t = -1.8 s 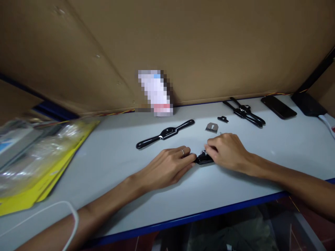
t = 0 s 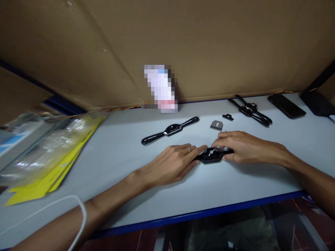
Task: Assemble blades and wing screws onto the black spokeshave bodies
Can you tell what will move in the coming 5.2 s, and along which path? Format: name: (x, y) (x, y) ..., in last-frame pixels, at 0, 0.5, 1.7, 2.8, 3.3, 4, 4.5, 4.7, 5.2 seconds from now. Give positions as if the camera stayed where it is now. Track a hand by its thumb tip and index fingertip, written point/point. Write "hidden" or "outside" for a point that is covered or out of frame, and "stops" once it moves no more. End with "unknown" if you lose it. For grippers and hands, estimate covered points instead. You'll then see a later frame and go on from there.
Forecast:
left hand: (198, 160)/(207, 149) (198, 160)/(205, 150) (194, 158)/(200, 156) (194, 159)/(199, 157) (194, 158)/(198, 158) (191, 158)/(200, 157) (190, 158)/(199, 158) (190, 158)/(199, 158) (196, 159)/(206, 149)
right hand: (226, 154)/(219, 156) (227, 153)/(218, 155) (224, 157)/(217, 161) (224, 155)/(212, 155) (224, 154)/(212, 154) (228, 152)/(219, 152) stops

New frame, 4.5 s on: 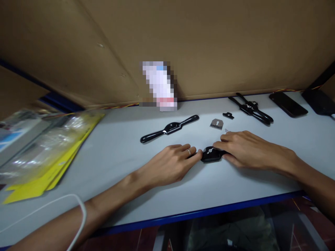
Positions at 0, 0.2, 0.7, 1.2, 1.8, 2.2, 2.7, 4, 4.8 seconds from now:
left hand: (190, 157)/(199, 157) (190, 157)/(199, 157) (196, 158)/(206, 148) (196, 159)/(206, 148) (196, 158)/(205, 149) (196, 158)/(204, 151) (196, 156)/(201, 155) (189, 157)/(197, 158) (196, 159)/(201, 154)
right hand: (228, 151)/(219, 152) (228, 151)/(219, 152) (230, 150)/(219, 151) (229, 151)/(219, 151) (222, 149)/(217, 153) (225, 154)/(225, 153) (233, 151)/(226, 155) (211, 148)/(213, 150) (220, 133)/(225, 139)

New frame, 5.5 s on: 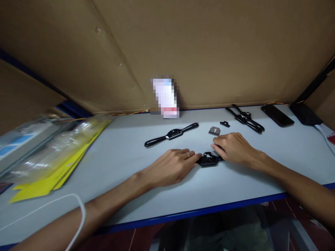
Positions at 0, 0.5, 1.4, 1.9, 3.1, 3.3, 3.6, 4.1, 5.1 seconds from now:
black spokeshave: (209, 160) (208, 160) (209, 160) (208, 160) (208, 161) (204, 162) (202, 162) (203, 161) (248, 149)
left hand: (194, 163)/(199, 159) (194, 163)/(200, 159) (189, 161)/(193, 164) (189, 162)/(197, 163) (189, 162)/(193, 166) (191, 162)/(193, 166) (197, 160)/(199, 160) (197, 160)/(200, 159) (173, 138)/(175, 128)
right hand: (214, 145)/(219, 150) (214, 145)/(220, 150) (213, 147)/(218, 153) (212, 148)/(216, 153) (206, 150)/(216, 157) (204, 156)/(214, 161) (206, 155)/(214, 162) (206, 155)/(210, 158) unknown

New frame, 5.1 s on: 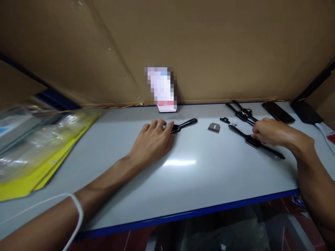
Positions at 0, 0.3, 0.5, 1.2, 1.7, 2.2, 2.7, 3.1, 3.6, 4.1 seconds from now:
black spokeshave: (248, 148) (258, 145) (271, 143) (239, 121) (236, 122) stops
black spokeshave body: (173, 129) (174, 130) (176, 131) (200, 154) (207, 163) stops
slotted steel blade: (214, 128) (214, 128) (214, 128) (214, 128) (212, 126) (211, 146) (210, 146) (211, 142) (206, 158) (207, 160)
small black blade cap: (225, 120) (225, 120) (225, 120) (225, 120) (218, 124) (210, 136) stops
left hand: (170, 134)/(172, 124) (168, 135)/(171, 128) (168, 135)/(173, 129) (192, 158)/(204, 145) (196, 161)/(198, 157) (195, 161)/(199, 156) (196, 163)/(198, 156) (194, 164)/(193, 162) (194, 164)/(193, 162) (196, 165)/(191, 164)

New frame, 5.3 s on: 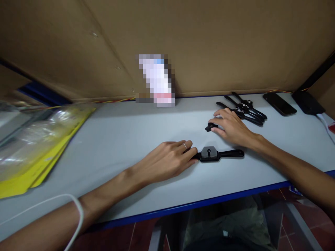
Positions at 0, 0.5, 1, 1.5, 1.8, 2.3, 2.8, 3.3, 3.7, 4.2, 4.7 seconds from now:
small black blade cap: (210, 127) (208, 147) (210, 153) stops
silver wing screw: (222, 123) (222, 123) (222, 123) (222, 123) (222, 122) (222, 126) (207, 148) (209, 149) (209, 150) (207, 149) hidden
left hand: (196, 158)/(191, 154) (196, 158)/(189, 156) (196, 159)/(190, 155) (196, 158)/(191, 155) (196, 158)/(191, 155) (194, 157)/(197, 152) (186, 152)/(197, 152) (186, 152)/(197, 152) (186, 153)/(197, 152) (188, 154)/(197, 153) (189, 154)/(196, 154)
right hand: (213, 128)/(210, 124) (209, 142)/(211, 147) (208, 145)/(210, 149) (230, 117)/(226, 116) (222, 124)/(222, 124) (225, 126)/(221, 128) (208, 147)/(207, 150) (206, 149)/(205, 153) (207, 148)/(208, 151) (211, 146)/(213, 152) (207, 150)/(212, 158)

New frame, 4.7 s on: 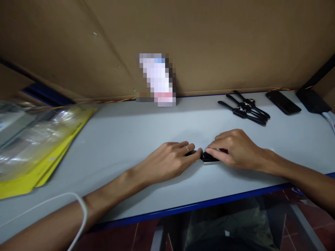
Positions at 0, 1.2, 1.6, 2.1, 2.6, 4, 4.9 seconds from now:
left hand: (191, 154)/(198, 154) (191, 153)/(199, 153) (190, 153)/(198, 153) (191, 154)/(198, 153) (191, 154)/(196, 156) (197, 158)/(205, 147) (195, 156)/(199, 153)
right hand: (209, 150)/(214, 158) (217, 145)/(228, 154) (213, 143)/(223, 153) (210, 147)/(221, 157) (206, 150)/(224, 159) (228, 153)/(217, 154) (227, 153)/(224, 153)

